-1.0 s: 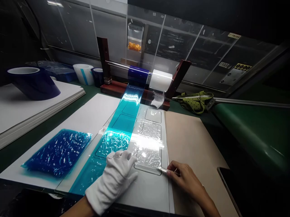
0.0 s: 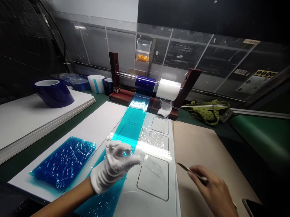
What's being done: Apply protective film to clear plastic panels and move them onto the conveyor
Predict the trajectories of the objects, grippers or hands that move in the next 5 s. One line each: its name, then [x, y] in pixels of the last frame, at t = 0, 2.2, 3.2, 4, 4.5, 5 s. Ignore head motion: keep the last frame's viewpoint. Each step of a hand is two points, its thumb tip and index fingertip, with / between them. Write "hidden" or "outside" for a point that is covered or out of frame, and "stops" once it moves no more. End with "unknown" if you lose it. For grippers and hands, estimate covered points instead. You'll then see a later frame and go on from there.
utility knife: [199, 177] [134, 182] hidden [153, 170] [127, 137] [160, 154]
panel covered in blue film: [104, 202] [104, 202] hidden [66, 161] [57, 161] [57, 161]
right hand: [187, 173]/[188, 174] [124, 176]/[121, 182] unknown

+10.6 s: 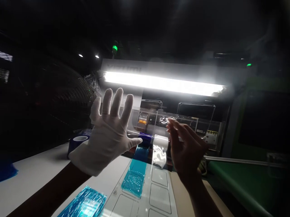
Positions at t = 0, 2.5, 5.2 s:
left hand: [142, 137]/[133, 95] outside/[137, 187] unknown
right hand: [169, 126]/[167, 121] outside/[188, 214] outside/[193, 209]

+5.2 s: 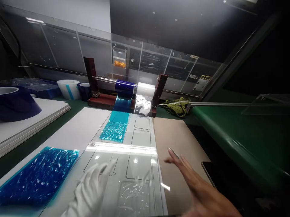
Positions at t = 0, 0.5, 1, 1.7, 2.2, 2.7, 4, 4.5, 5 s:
utility knife: [181, 162] [181, 162] [186, 166] outside outside [204, 199] [194, 181] stops
clear plastic panel: hidden hidden hidden [147, 215] outside [160, 199] hidden [141, 165] [141, 165]
clear plastic panel: hidden [162, 131] [164, 134] [164, 134] [164, 134] [164, 134] [164, 134] [165, 132] [170, 140]
right hand: [177, 213]/[174, 154] [163, 136]/[166, 125] [178, 159]/[174, 161] outside outside [196, 203]/[196, 197] [145, 175]/[144, 145] [158, 126]/[160, 125] [175, 133]/[172, 135]

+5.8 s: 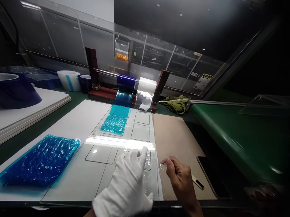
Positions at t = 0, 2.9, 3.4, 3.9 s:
utility knife: [191, 176] [189, 174] [163, 208] [167, 208]
clear plastic panel: [153, 172] hidden [141, 212] [147, 213]
right hand: [165, 160]/[160, 167] [186, 165]/[178, 167] outside outside

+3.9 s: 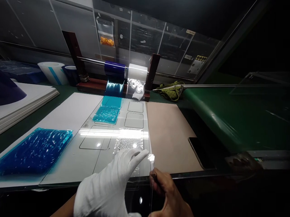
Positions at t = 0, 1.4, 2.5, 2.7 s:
utility knife: [156, 181] [181, 147] hidden hidden
clear plastic panel: [138, 186] [131, 157] hidden hidden
left hand: [140, 215]/[149, 151] [134, 160]/[120, 129] [115, 144]/[81, 127] [111, 146]/[84, 129]
right hand: outside/[153, 191] [170, 144]/[172, 138] [142, 126]/[143, 105] [142, 125]/[139, 106]

